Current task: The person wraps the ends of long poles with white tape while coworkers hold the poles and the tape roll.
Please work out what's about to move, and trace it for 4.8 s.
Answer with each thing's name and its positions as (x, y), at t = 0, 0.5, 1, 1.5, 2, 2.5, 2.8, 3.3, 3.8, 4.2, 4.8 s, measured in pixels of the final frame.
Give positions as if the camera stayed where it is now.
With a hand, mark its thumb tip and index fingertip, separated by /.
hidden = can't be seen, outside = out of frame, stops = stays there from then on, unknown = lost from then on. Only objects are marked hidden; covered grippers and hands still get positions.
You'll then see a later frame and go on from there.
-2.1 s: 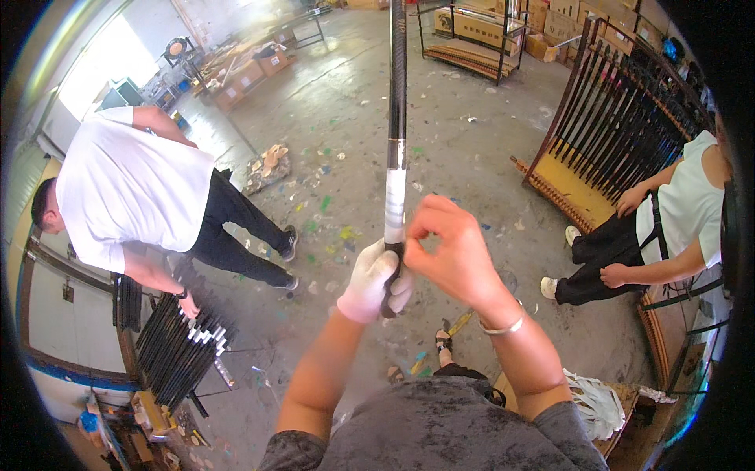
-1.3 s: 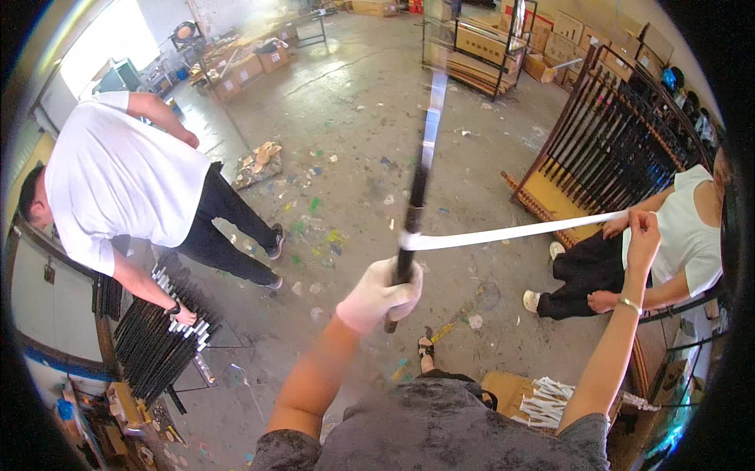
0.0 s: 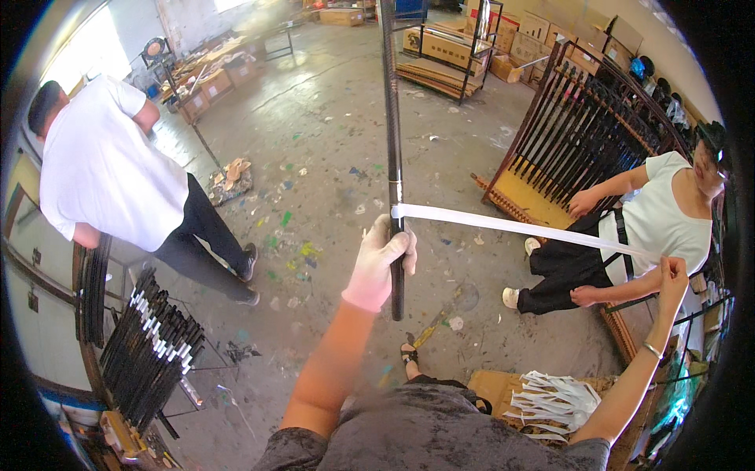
long black pole: (394, 141) (374, 151) (463, 237) (538, 227) (554, 217) hidden hidden hidden hidden hidden hidden
white tape strip: (531, 230) (513, 283) (566, 389) hidden hidden hidden hidden hidden hidden hidden hidden
bundle of white tape strips: (554, 404) (554, 404) (554, 404) (554, 404) (556, 400) (485, 355) (631, 257) hidden hidden hidden hidden
left hand: (403, 231)/(407, 228) (382, 238)/(382, 241) (468, 234)/(469, 235) (535, 211)/(540, 220) (455, 246)/(455, 253) (308, 323)/(316, 327) (308, 321)/(316, 326) (356, 307)/(360, 310) (321, 355)/(324, 353) (306, 385)/(307, 381) (323, 340)/(331, 340)
right hand: (665, 260)/(666, 264) (614, 309)/(618, 312) (596, 417)/(601, 420) (596, 424)/(602, 428) (582, 420)/(583, 418) (451, 323)/(452, 323) (642, 394)/(652, 386) outside (483, 306)/(483, 307) (443, 304)/(446, 302) (473, 368)/(471, 371)

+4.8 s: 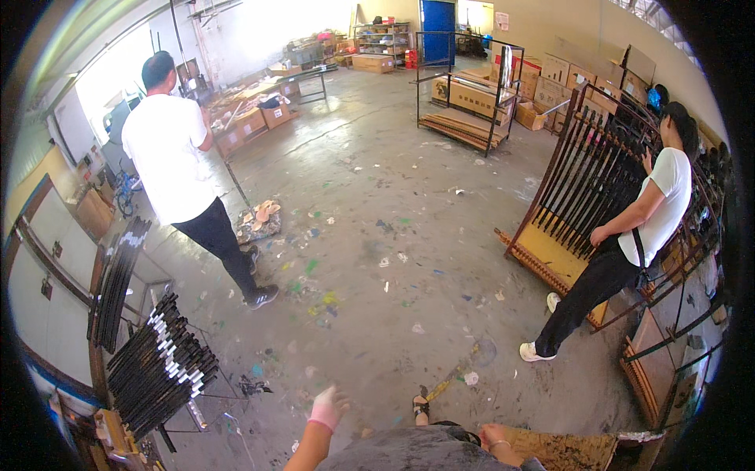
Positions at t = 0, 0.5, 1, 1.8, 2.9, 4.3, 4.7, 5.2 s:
long black pole: hidden hidden hidden (177, 186) (177, 186) (410, 226) (408, 230) (377, 241)
white tape strip: hidden hidden hidden hidden (206, 182) (400, 273) (404, 291) (390, 298)
left hand: (333, 387)/(342, 388) (324, 400)/(329, 398) (342, 400)/(344, 393) (344, 412)/(343, 402) (284, 333)/(265, 310) (395, 319)/(397, 308) (406, 333)/(406, 317) (409, 338)/(400, 327)
right hand: (481, 424)/(479, 426) (473, 409)/(471, 412) (476, 414)/(474, 417) (477, 410)/(476, 413) (478, 407)/(478, 409) (407, 314)/(405, 306) (425, 328)/(429, 326) (406, 331)/(412, 323)

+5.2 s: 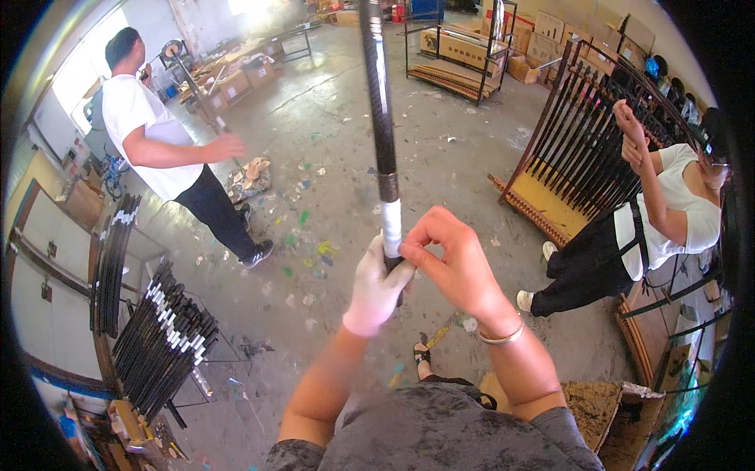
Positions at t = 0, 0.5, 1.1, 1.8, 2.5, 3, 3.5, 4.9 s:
long black pole: (383, 141) (396, 152) (393, 202) (528, 247) (589, 194) hidden hidden hidden
white tape strip: (392, 228) (502, 238) (507, 282) (586, 402) (577, 411) hidden hidden hidden
left hand: (416, 263)/(405, 253) (395, 253)/(405, 260) (405, 264)/(407, 272) (528, 244)/(529, 246) (557, 221)/(562, 232) (322, 340)/(325, 338) (311, 382)/(316, 377) (328, 354)/(339, 352)
right hand: (414, 254)/(419, 245) (612, 259)/(612, 263) (588, 316)/(591, 318) (596, 445)/(602, 447) (596, 448)/(603, 446) (518, 362)/(522, 355) (477, 337)/(477, 341) (480, 355)/(481, 359)

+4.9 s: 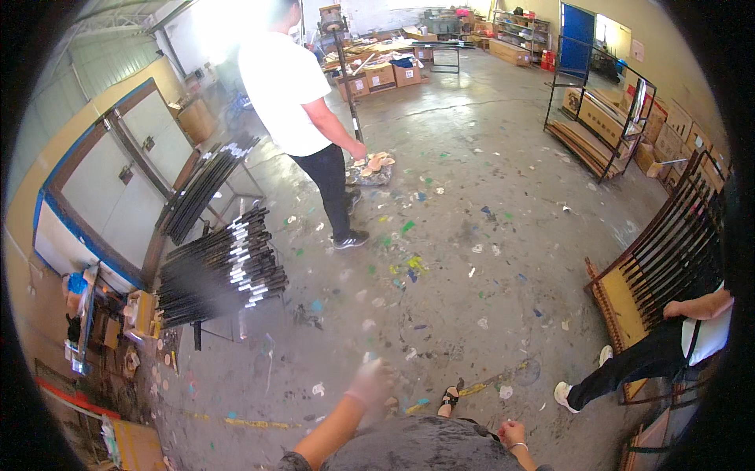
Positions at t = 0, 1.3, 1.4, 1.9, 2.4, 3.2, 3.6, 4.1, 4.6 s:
long black pole: (348, 88) (423, 123) (427, 129) (482, 158) (525, 192) (495, 207) (512, 214) (511, 205) (528, 206)
white tape strip: hidden (370, 151) (363, 162) (449, 200) (488, 254) (468, 304) (552, 323) (567, 325) (576, 337)
left hand: (382, 360)/(391, 363) (344, 179)/(332, 155) (348, 187)/(334, 169) (444, 228)/(446, 228) (483, 284)/(489, 282) (483, 328)/(480, 321) (481, 307)/(484, 314) (494, 290)/(492, 291) (501, 287)/(503, 290)
right hand: (501, 422)/(499, 426) (506, 423)/(504, 425) (507, 426)/(505, 427) (505, 310)/(506, 300) (500, 283)/(501, 279) (507, 312)/(514, 306) (638, 364)/(637, 370) (646, 387)/(642, 391) (649, 411)/(645, 417)

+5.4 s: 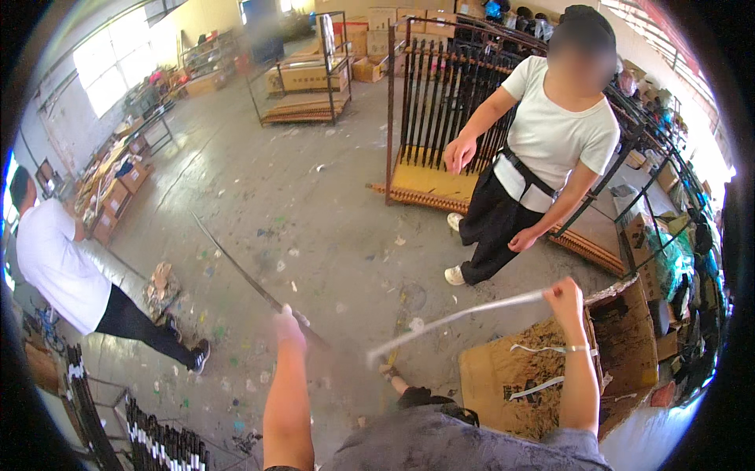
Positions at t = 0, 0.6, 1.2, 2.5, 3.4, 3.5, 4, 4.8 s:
long black pole: (251, 280) (404, 236) (427, 195) hidden hidden hidden hidden hidden
white tape strip: (454, 316) (546, 363) (531, 364) stops
long black pole: hidden hidden hidden (41, 280) (41, 280) (41, 280) (41, 280) (123, 245)
white tape strip: hidden hidden hidden hidden hidden hidden (106, 311) (176, 276)
left hand: (287, 305)/(293, 310) (394, 232)/(395, 233) (430, 189)/(443, 191) (293, 412)/(300, 405) (276, 390)/(279, 385) (265, 384)/(267, 379) (147, 355)/(119, 346) (192, 307)/(195, 299)
right hand: (549, 296)/(558, 295) (588, 347)/(595, 347) (594, 351)/(598, 351) (433, 344)/(435, 346) (444, 350)/(445, 350) (441, 345)/(443, 347) (447, 344)/(448, 345) (337, 310)/(334, 303)

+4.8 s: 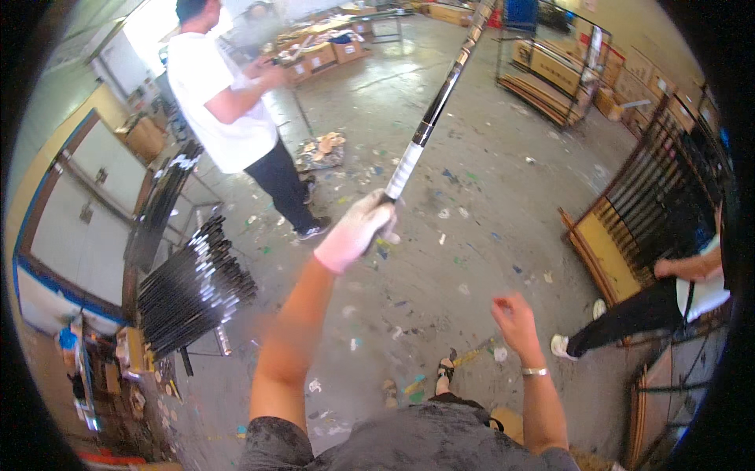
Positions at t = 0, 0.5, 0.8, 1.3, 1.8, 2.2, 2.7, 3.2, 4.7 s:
long black pole: (434, 112) (497, 176) (487, 180) (461, 190) (481, 204) (467, 195) (452, 203) (571, 283) hidden
white tape strip: (403, 172) (454, 233) (451, 249) (444, 261) (555, 276) (560, 271) (547, 336) (575, 449) hidden
left hand: (394, 211)/(399, 204) (444, 270)/(449, 263) (449, 280)/(449, 270) (457, 297)/(445, 288) (457, 302)/(462, 292) (442, 266)/(450, 270) (432, 262)/(427, 264) (555, 265)/(557, 269) (388, 335)/(399, 331)
right hand: (496, 309)/(499, 301) (463, 270)/(465, 265) (466, 293)/(474, 288) (453, 298)/(464, 285) (658, 313)/(658, 318) (663, 328)/(661, 334) (613, 386)/(614, 389) outside (532, 412)/(539, 409)

